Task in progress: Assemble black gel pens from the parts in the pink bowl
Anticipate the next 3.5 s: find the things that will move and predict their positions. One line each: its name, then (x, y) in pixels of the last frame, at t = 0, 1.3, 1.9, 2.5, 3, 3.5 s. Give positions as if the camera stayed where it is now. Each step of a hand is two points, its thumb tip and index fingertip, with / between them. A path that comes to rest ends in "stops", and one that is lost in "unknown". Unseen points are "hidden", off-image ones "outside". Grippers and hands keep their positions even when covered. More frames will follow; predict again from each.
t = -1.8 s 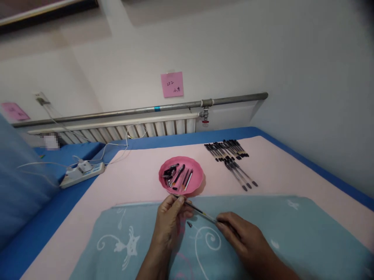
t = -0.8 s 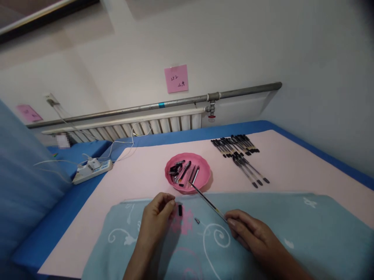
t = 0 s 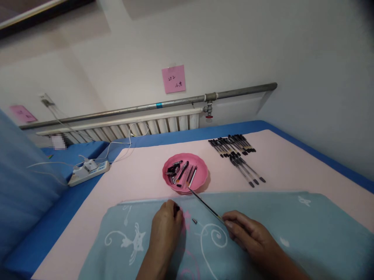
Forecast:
black gel pen: (210, 209) (207, 215) (208, 216) (211, 213) (215, 209) (207, 218)
black rubber grip: (176, 208) (183, 196) (189, 197) (195, 197) (200, 193) (193, 208)
silver pen tip cone: (195, 221) (195, 221) (195, 221) (195, 221) (188, 210) (180, 199)
left hand: (179, 210)/(179, 210) (184, 193)/(180, 192) (191, 198)/(188, 193) (192, 197)/(193, 195) (196, 221)/(204, 227) (180, 199)/(180, 197)
right hand: (226, 220)/(222, 227) (221, 226)/(217, 230) (222, 225)/(219, 234) (222, 222)/(221, 231) (226, 219)/(221, 225) (225, 226)/(222, 235)

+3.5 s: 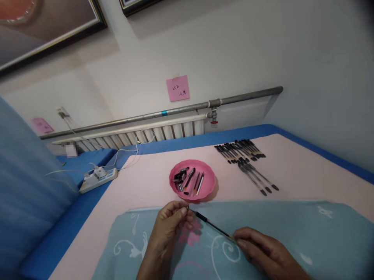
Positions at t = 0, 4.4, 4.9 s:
black gel pen: (216, 228) (216, 225) (219, 220)
black rubber grip: (201, 217) (207, 214) (205, 207)
silver pen tip cone: (188, 208) (197, 204) (197, 199)
left hand: (187, 208)/(187, 205) (202, 203)/(203, 205) (201, 202)/(202, 198)

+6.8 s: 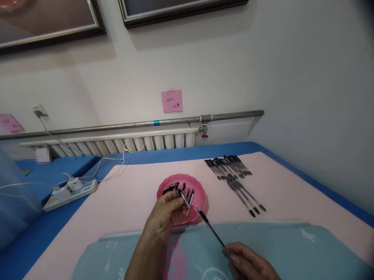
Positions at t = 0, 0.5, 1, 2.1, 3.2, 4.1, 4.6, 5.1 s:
black gel pen: hidden hidden (209, 226) (255, 196) (240, 185) stops
clear and black pen cap: (183, 198) (189, 203) (196, 204) hidden hidden hidden hidden hidden
black ink refill: hidden hidden hidden hidden hidden (179, 197) (177, 188) (175, 176)
left hand: (184, 197)/(183, 194) (190, 203)/(186, 200) (200, 207)/(195, 204) (158, 181)/(158, 181) (175, 196)/(179, 197) (160, 183)/(158, 182) (162, 183)/(161, 182) (157, 181)/(155, 182)

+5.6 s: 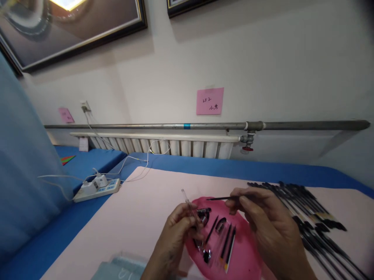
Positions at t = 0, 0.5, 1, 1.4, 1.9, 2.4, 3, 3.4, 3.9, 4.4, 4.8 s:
clear pen barrel: (191, 208) (203, 217) (207, 217) (206, 219) (194, 217) (181, 205) (180, 203) (180, 203) (180, 204) (179, 202) (182, 206)
black ink refill: (225, 198) (232, 195) (235, 193) (238, 190) (187, 175) (176, 193) (176, 192) (175, 192) (175, 193) (175, 191) (175, 199)
black pen end plug: (207, 255) (207, 255) (207, 255) (207, 255) (207, 255) (207, 255) (207, 255) (207, 255) (206, 256) (204, 238) (203, 224)
left hand: (197, 217)/(196, 207) (201, 226)/(213, 220) (200, 228)/(212, 222) (202, 227)/(211, 224) (195, 215)/(199, 208) (185, 206)/(184, 199) (184, 206)/(182, 198) (183, 205)/(182, 198) (183, 206)/(183, 199) (185, 206)/(184, 201) (189, 209)/(187, 204)
right hand: (242, 197)/(240, 195) (235, 201)/(218, 188) (236, 203)/(218, 189) (233, 202)/(218, 191) (241, 201)/(225, 191) (230, 217)/(227, 225) (211, 247)/(209, 256) (226, 210)/(222, 215) (210, 251)/(207, 264) (211, 255)/(209, 268) (206, 225)/(202, 224)

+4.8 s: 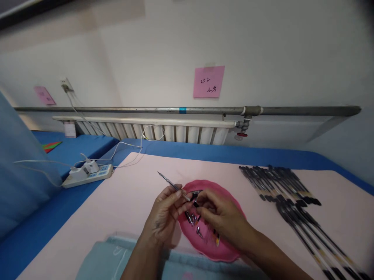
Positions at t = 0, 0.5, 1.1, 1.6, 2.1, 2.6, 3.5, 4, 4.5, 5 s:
clear pen barrel: (176, 188) (178, 188) (177, 189) (178, 190) (179, 191) (178, 191) (169, 186) (167, 187) (179, 194) (196, 197)
black pen end plug: (196, 204) (197, 203) (196, 201) (197, 202) (197, 203) (195, 202) (181, 199) (175, 202) hidden hidden
left hand: (183, 191)/(181, 187) (187, 192)/(185, 189) (190, 192)/(187, 191) (189, 193)/(186, 194) (189, 193)/(186, 195) (190, 194)/(186, 196) (178, 187)/(175, 184) (172, 188)/(172, 182) (180, 189)/(187, 195) (193, 196)/(200, 205)
right hand: (199, 205)/(196, 204) (198, 204)/(194, 205) (201, 201)/(197, 207) (198, 205)/(194, 205) (197, 205)/(192, 204) (196, 205)/(191, 205) (200, 204)/(186, 201) (203, 200)/(194, 202) (199, 198)/(196, 204) (216, 171)/(213, 169)

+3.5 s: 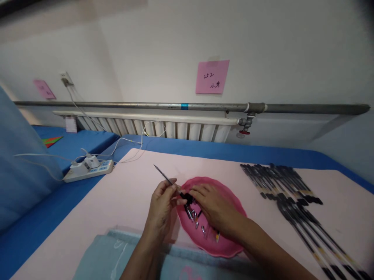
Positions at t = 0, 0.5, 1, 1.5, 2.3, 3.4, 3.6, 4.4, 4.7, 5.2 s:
clear pen barrel: (170, 183) (168, 183) (181, 191) (197, 193) (195, 197) (173, 188) (176, 191) (196, 208) (198, 210) (199, 210)
black pen end plug: (182, 195) (175, 199) hidden hidden hidden (176, 207) (177, 210) (189, 231) stops
black rubber grip: hidden hidden hidden (213, 171) (201, 184) (171, 170) (173, 171) (202, 187) (206, 192) (206, 191)
left hand: (179, 184)/(176, 180) (173, 184)/(173, 178) (182, 186)/(188, 192) (194, 193)/(201, 202) (197, 192)/(198, 202) (176, 182)/(179, 183) (179, 183)/(181, 184) (201, 204)/(202, 208) (204, 208)/(204, 214) (204, 206)/(205, 212)
right hand: (201, 200)/(187, 198) (204, 197)/(195, 198) (200, 195)/(197, 200) (218, 168)/(215, 166) (201, 185)/(201, 178) (211, 212)/(207, 220) (201, 217)/(199, 223) (218, 173)/(217, 173) (215, 176)/(213, 176) (210, 180)/(207, 177)

